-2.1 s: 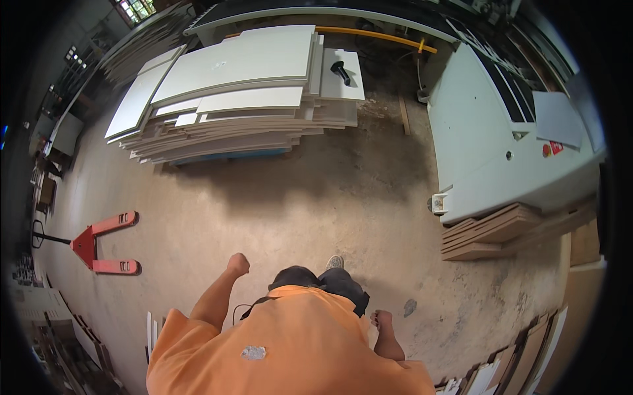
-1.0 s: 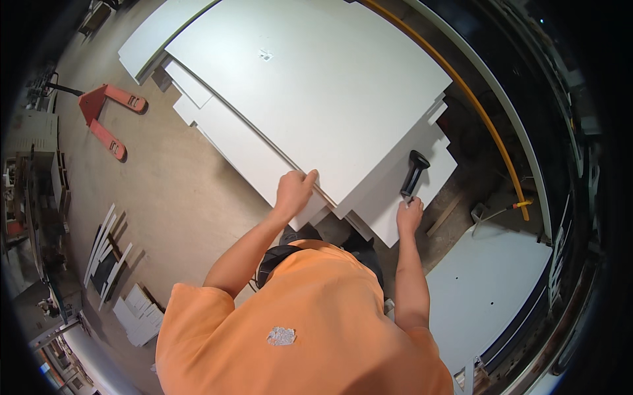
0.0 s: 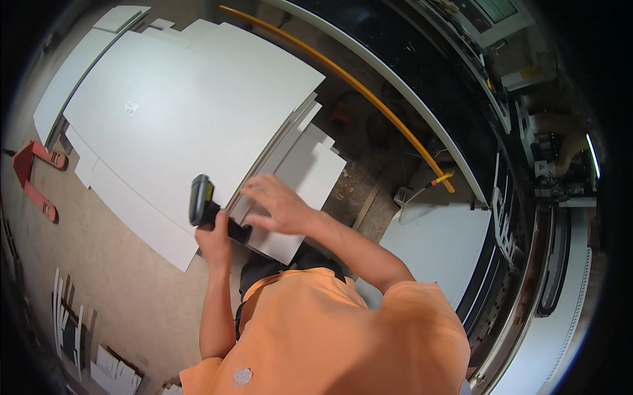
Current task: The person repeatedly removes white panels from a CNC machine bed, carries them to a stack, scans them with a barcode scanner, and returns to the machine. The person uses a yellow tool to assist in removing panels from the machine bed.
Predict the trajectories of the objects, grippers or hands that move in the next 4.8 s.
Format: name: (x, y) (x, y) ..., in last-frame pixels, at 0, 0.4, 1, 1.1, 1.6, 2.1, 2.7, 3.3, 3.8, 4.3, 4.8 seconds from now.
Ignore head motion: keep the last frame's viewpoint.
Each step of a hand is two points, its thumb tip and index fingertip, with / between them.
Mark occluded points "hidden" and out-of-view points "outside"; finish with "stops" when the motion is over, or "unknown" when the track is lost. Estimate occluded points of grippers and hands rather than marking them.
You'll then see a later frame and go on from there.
black handheld barcode scanner: (210, 209) (189, 229) (304, 230) (284, 230) (293, 206) (358, 134) (401, 97) (436, 83) (437, 83) (439, 94) (439, 94)
white panel with barcode label: (173, 123) (173, 127) (242, 169) (264, 179) (372, 165) (418, 146) (430, 104) (433, 96) (432, 96) (437, 89) (437, 89)
left hand: (221, 210)/(225, 215) (198, 235)/(199, 239) (326, 239)/(321, 240) (302, 233)/(304, 237) (314, 205)/(308, 205) (377, 141)/(369, 136) (414, 104)/(406, 109) (441, 90)/(434, 90) (441, 90)/(434, 90) (454, 57)/(449, 51) (457, 36)/(454, 29)
right hand: (253, 222)/(249, 191) (262, 127)/(280, 106) (342, 184)/(336, 182) (375, 182)/(368, 181) (466, 201)/(458, 204) (470, 230)/(461, 236) (450, 136)/(455, 128) (445, 121)/(451, 116) (444, 123)/(451, 117) (469, 45)/(474, 42) (465, 48)/(468, 44)

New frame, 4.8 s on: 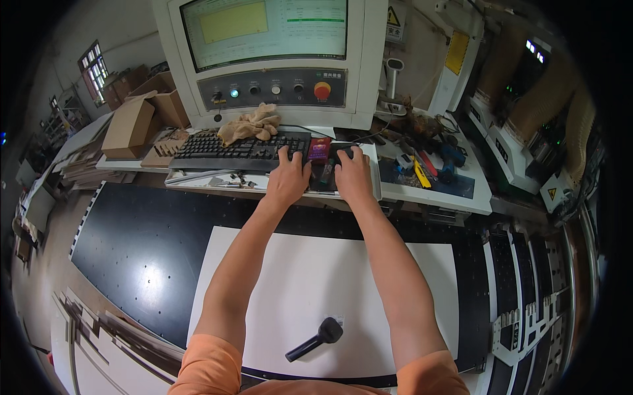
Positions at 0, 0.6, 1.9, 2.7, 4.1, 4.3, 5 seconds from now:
black handheld barcode scanner: (318, 338) (318, 338) (318, 338) (324, 333) (245, 323) (265, 318) (322, 314)
white panel with barcode label: (328, 301) (328, 301) (328, 301) (342, 307) (387, 292) (408, 288) (451, 271)
left hand: (308, 165)/(298, 155) (308, 165)/(298, 155) (308, 165)/(297, 151) (324, 349)/(299, 332) (248, 318)/(248, 323) (265, 311)/(265, 315) (322, 312)/(318, 316)
right hand: (339, 167)/(341, 151) (340, 168)/(342, 154) (340, 168)/(341, 153) (375, 301)/(386, 284) (387, 324)/(397, 314) (402, 312)/(412, 303) (445, 299)/(449, 293)

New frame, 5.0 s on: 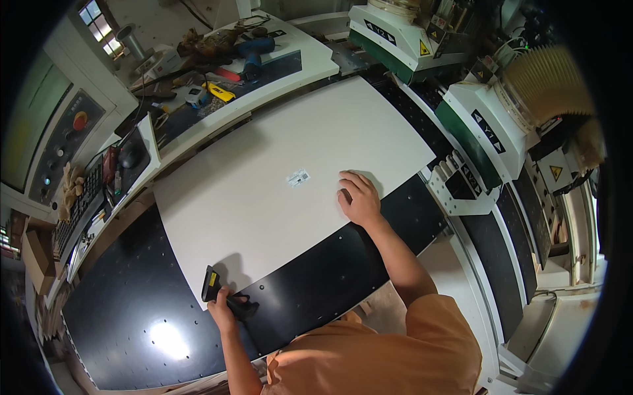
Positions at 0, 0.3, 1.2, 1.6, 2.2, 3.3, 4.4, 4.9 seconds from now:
black handheld barcode scanner: (219, 291) (225, 286) (233, 341) outside outside outside outside outside
white panel with barcode label: (293, 176) (299, 174) (277, 182) outside stops
left hand: (223, 287)/(227, 290) (231, 283)/(236, 287) (246, 341)/(246, 337) outside outside outside outside outside
right hand: (342, 192)/(343, 183) (352, 186)/(352, 179) (344, 171)/(348, 167) (208, 336)/(197, 329) outside (291, 394)/(287, 387) outside (301, 394)/(302, 391)

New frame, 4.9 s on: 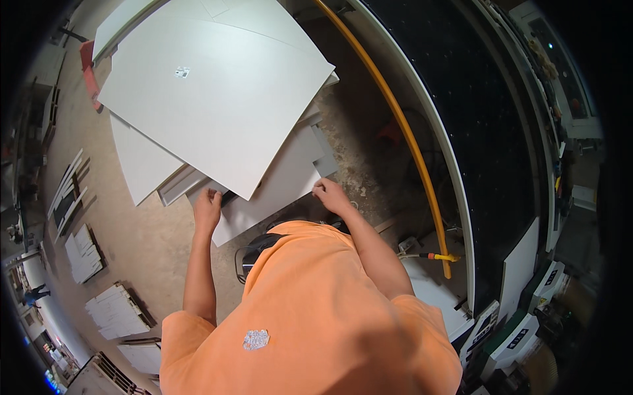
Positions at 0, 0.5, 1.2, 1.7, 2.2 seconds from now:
white panel with barcode label: (208, 91) (192, 79) (206, 84) stops
yellow air blow gun: (443, 258) (446, 265) (451, 275) (461, 315) (485, 248)
left hand: (220, 193)/(213, 194) (245, 182)/(255, 193) (352, 170)/(347, 181) (412, 181)/(401, 189) (434, 154)/(423, 164)
right hand: (316, 187)/(318, 189) (413, 232)/(412, 238) (444, 261)/(442, 259) (454, 307)/(454, 304) (463, 254)/(452, 253)

